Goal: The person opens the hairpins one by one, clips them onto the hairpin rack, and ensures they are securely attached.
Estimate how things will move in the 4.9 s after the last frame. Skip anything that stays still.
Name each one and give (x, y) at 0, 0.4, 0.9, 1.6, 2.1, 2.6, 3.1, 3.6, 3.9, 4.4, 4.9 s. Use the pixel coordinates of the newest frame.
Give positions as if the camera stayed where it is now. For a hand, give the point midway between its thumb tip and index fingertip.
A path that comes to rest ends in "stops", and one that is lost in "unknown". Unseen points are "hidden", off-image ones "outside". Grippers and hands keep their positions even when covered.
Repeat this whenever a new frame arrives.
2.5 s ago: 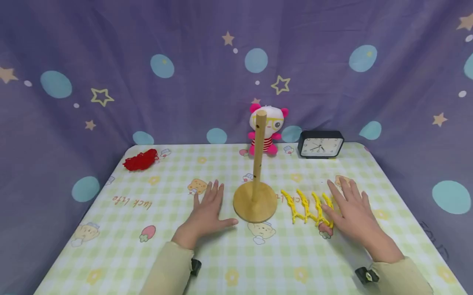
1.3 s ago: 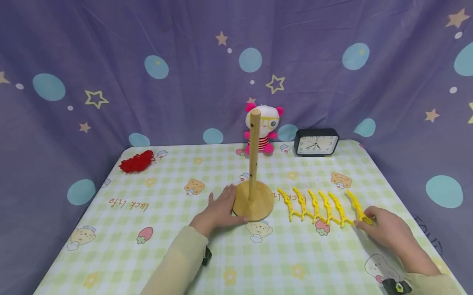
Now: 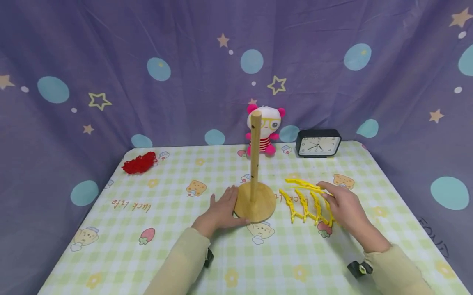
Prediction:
yellow plastic hair clip: (307, 185) (284, 186) (263, 187) (257, 190) stops
yellow plastic hair clip: (342, 208) (342, 208) (342, 208) (342, 208) (342, 208) (342, 208) (342, 208) (342, 208) (342, 206) (325, 193) (297, 187)
right hand: (314, 190) (291, 189) (269, 189) (263, 190) (283, 194) (319, 203) (336, 220) (340, 227) (340, 221) (327, 201) (304, 191)

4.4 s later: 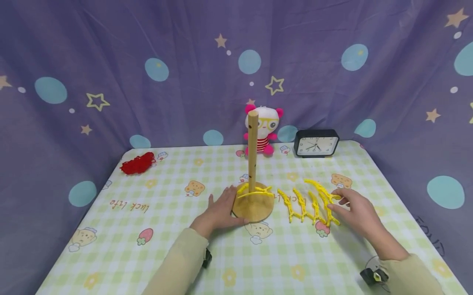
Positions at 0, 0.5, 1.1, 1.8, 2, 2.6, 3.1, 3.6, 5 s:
yellow plastic hair clip: (323, 193) (295, 187) (261, 187) (256, 190) stops
yellow plastic hair clip: (327, 209) (327, 209) (327, 209) (327, 209) (327, 209) (327, 209) (327, 209) (327, 205) (297, 187)
right hand: (325, 200) (302, 191) (267, 187) (267, 188) (277, 192) (313, 198) (322, 215) (323, 223) (304, 193)

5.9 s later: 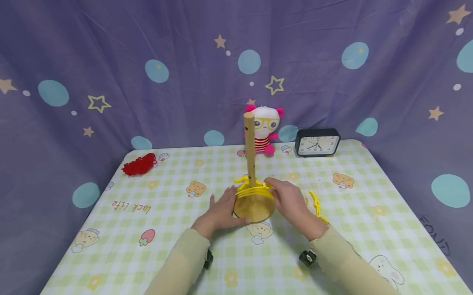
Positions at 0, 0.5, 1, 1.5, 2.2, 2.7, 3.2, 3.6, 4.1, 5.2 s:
yellow plastic hair clip: (317, 205) (317, 205) (317, 205) (317, 205) (316, 204) (317, 201) (303, 185) (291, 184) (265, 181) (257, 183)
right hand: (261, 185) (279, 188) (307, 199) (312, 217) (311, 222) (315, 215) (307, 195) (298, 189) (272, 184) (289, 194)

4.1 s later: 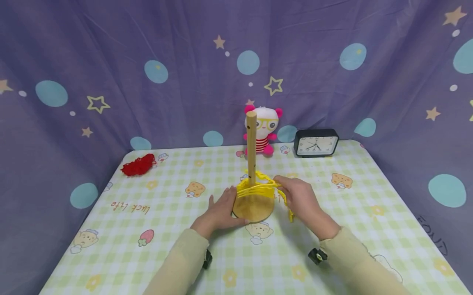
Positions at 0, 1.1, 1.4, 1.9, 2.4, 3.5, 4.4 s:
yellow plastic hair clip: (301, 201) (301, 201) (301, 201) (302, 202) (302, 202) (293, 177) (256, 176)
right hand: (271, 184) (288, 194) (298, 206) (299, 219) (300, 218) (298, 184) (263, 180)

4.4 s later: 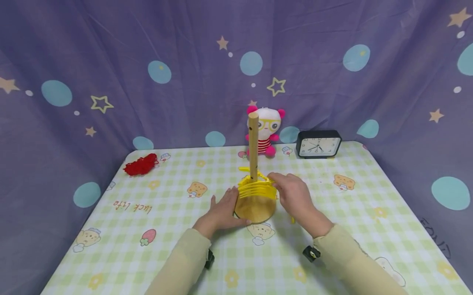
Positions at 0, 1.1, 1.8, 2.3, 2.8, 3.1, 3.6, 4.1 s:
yellow plastic hair clip: (290, 203) (290, 203) (290, 203) (289, 203) (292, 199) (296, 188) (295, 176) (274, 174)
right hand: (265, 181) (287, 199) (286, 217) (288, 219) (290, 212) (294, 200) (302, 181) (283, 176)

